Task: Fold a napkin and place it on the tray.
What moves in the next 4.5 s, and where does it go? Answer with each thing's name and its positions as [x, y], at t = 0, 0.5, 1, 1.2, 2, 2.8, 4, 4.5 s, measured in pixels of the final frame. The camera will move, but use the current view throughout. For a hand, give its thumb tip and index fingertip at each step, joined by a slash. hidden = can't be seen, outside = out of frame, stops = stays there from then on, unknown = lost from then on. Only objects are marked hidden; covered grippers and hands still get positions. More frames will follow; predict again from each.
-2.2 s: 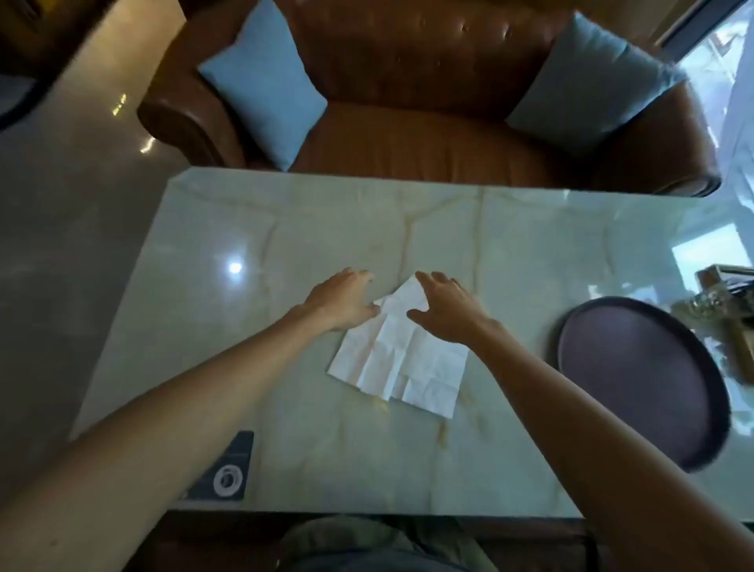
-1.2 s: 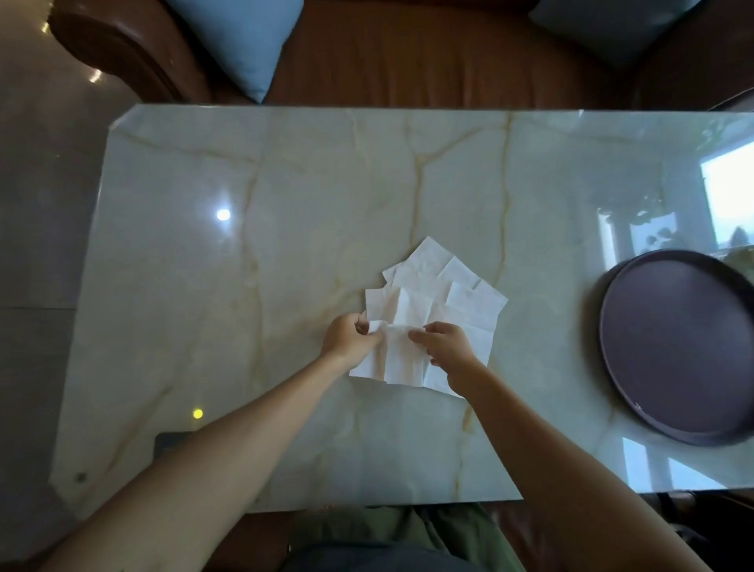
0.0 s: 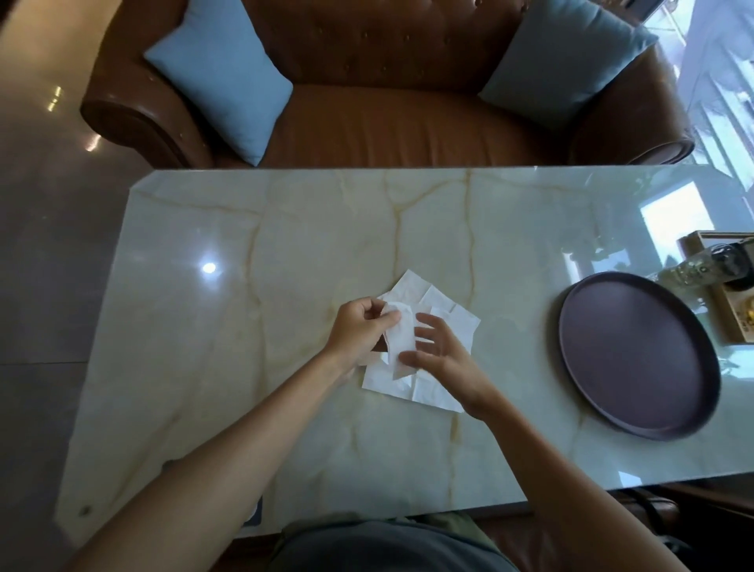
white paper napkin: [399, 339] [421, 330] [432, 319] [430, 318] [429, 310] [416, 299] [417, 319] [405, 337]
left hand: [396, 315]/[393, 318] [393, 274]/[389, 287] [417, 311]/[418, 311] [415, 315]/[421, 308] [384, 302]/[415, 301] [393, 277]/[399, 280] [410, 326]/[412, 334] [391, 319]/[395, 333]
right hand: [400, 356]/[411, 318] [434, 327]/[428, 339] [447, 320]/[432, 319] [447, 311]/[432, 306] [470, 258]/[429, 282] [453, 269]/[448, 274] [425, 316]/[424, 299] [409, 320]/[412, 329]

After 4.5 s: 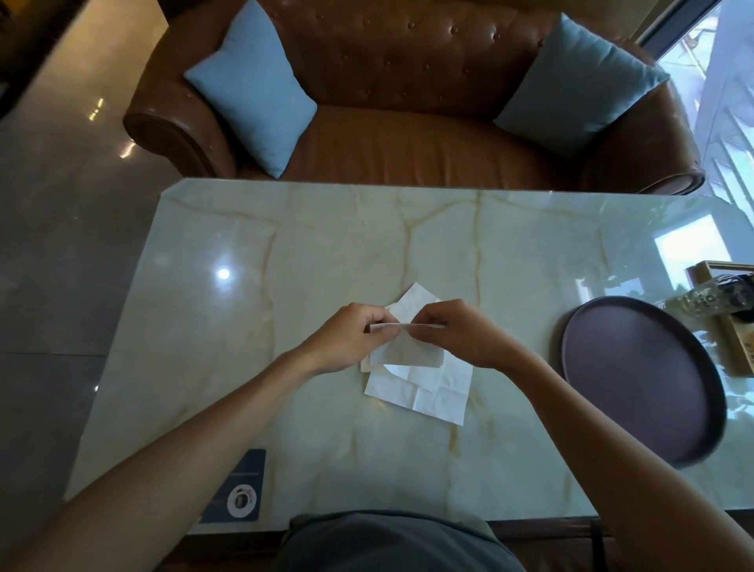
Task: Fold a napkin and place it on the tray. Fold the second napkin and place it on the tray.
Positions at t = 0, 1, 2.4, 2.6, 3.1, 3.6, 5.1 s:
white paper napkin: [408, 342] [559, 349] [632, 381] stops
white paper napkin: [415, 373] [415, 373] [415, 373] [415, 373] [415, 373] [409, 355] [425, 349]
left hand: [395, 325]/[399, 338] [551, 334]/[545, 328] [597, 358]/[593, 346] [578, 342]/[572, 337] [428, 333]/[415, 324] [396, 355]/[383, 345] [417, 313]/[419, 318]
right hand: [412, 326]/[414, 336] [579, 352]/[567, 352] [671, 402]/[680, 406] [651, 374]/[651, 375] [471, 356]/[477, 340] [430, 362]/[440, 347] [432, 310]/[431, 321]

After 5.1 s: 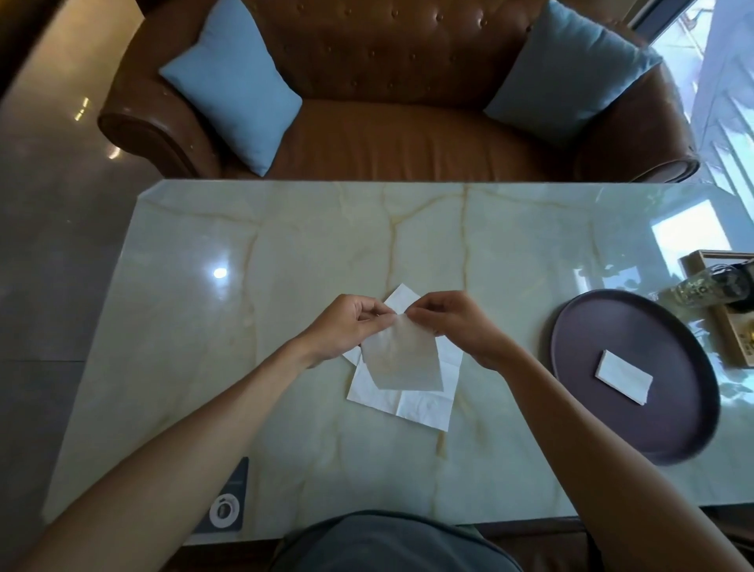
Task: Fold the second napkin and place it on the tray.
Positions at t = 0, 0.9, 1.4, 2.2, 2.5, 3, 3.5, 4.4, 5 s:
white paper napkin: [403, 354] [409, 332] [405, 322] [401, 332] [404, 339] [435, 359] [561, 361] [638, 374] [632, 377]
left hand: [395, 316]/[398, 321] [390, 328]/[391, 321] [388, 325]/[392, 311] [386, 313]/[385, 298] [394, 315]/[401, 306] [431, 331]/[430, 341] [550, 337]/[545, 345] [614, 358]/[610, 358] [607, 359]/[602, 356]
right hand: [411, 312]/[410, 323] [423, 309]/[415, 309] [427, 318]/[414, 312] [429, 320]/[421, 303] [412, 318]/[411, 325] [443, 332]/[448, 346] [579, 347]/[557, 352] [653, 381]/[649, 391] [651, 391]/[653, 396]

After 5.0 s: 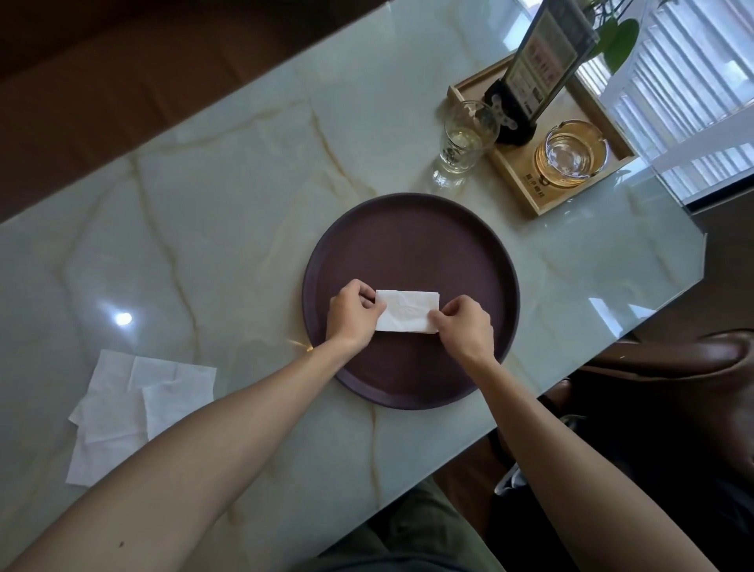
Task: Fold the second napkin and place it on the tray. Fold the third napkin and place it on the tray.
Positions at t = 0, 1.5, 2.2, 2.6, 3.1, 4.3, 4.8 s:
white paper napkin: [147, 419] [165, 445] [112, 439] [102, 448] [22, 484] outside outside
left hand: [380, 300]/[373, 300] [101, 491]/[83, 459] [107, 493]/[97, 429] [46, 495]/[18, 529] outside outside outside
right hand: [438, 312]/[442, 317] [152, 428]/[145, 372] [63, 439]/[67, 445] [56, 427]/[85, 406] [14, 503]/outside outside outside

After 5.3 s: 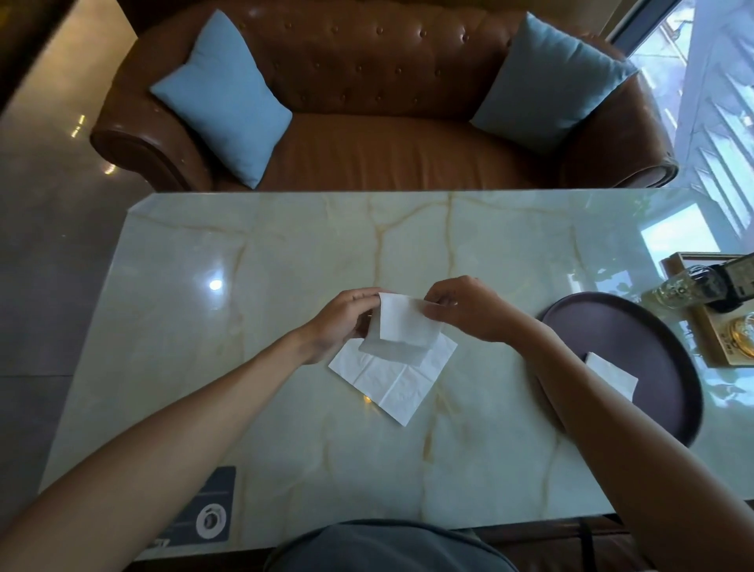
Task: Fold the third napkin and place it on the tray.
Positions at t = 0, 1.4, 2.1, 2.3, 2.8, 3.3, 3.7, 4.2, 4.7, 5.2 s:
white paper napkin: [404, 326] [406, 319] [393, 314] [389, 322] [405, 351] [494, 355] [590, 371] [605, 388] [602, 379] [597, 380]
left hand: [382, 298]/[406, 305] [389, 309]/[379, 285] [378, 333]/[383, 310] [372, 323]/[377, 315] [398, 329]/[404, 334] [504, 330]/[505, 340] [610, 348]/[611, 355] [598, 379]/[595, 374] [599, 366]/[596, 362] [591, 368]/[586, 362]
right hand: [424, 308]/[425, 312] [423, 303]/[424, 293] [411, 332]/[407, 306] [405, 324]/[402, 314] [412, 332]/[415, 334] [517, 333]/[514, 339] [652, 360]/[631, 358] [636, 394]/[628, 392] [633, 391]/[632, 396] [629, 389]/[634, 391]

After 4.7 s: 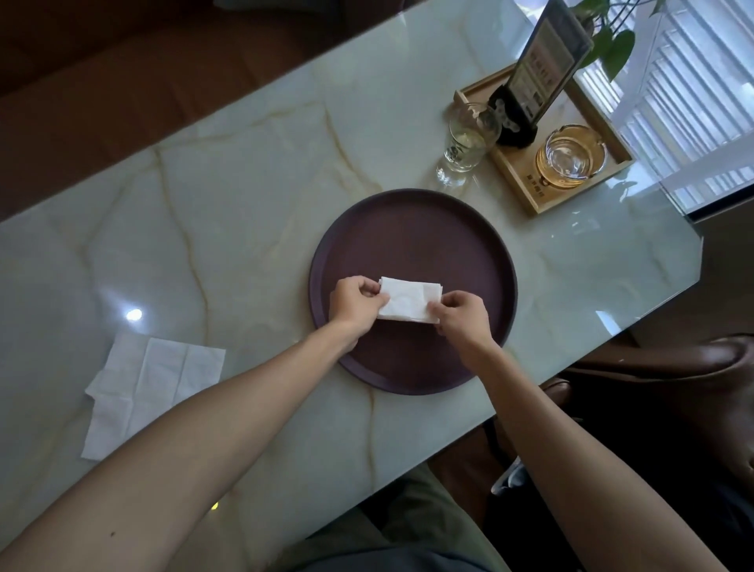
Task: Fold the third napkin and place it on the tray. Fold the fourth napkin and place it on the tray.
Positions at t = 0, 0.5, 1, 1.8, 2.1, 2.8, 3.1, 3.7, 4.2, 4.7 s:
left hand: [387, 296]/[381, 293] [387, 297]/[377, 294] [380, 297]/[362, 298] [348, 308]/[343, 308] [361, 305]/[358, 308] [381, 311]/[385, 316] [384, 316]/[385, 306] [241, 325]/[236, 310] [76, 401]/[46, 370] [115, 414]/[91, 404]
right hand: [433, 304]/[433, 311] [432, 302]/[439, 300] [448, 308]/[458, 305] [454, 321]/[447, 324] [455, 317]/[452, 319] [450, 310]/[446, 318] [448, 311]/[447, 314] [296, 305]/[298, 302] [139, 399]/[145, 335] [193, 411]/[225, 394]

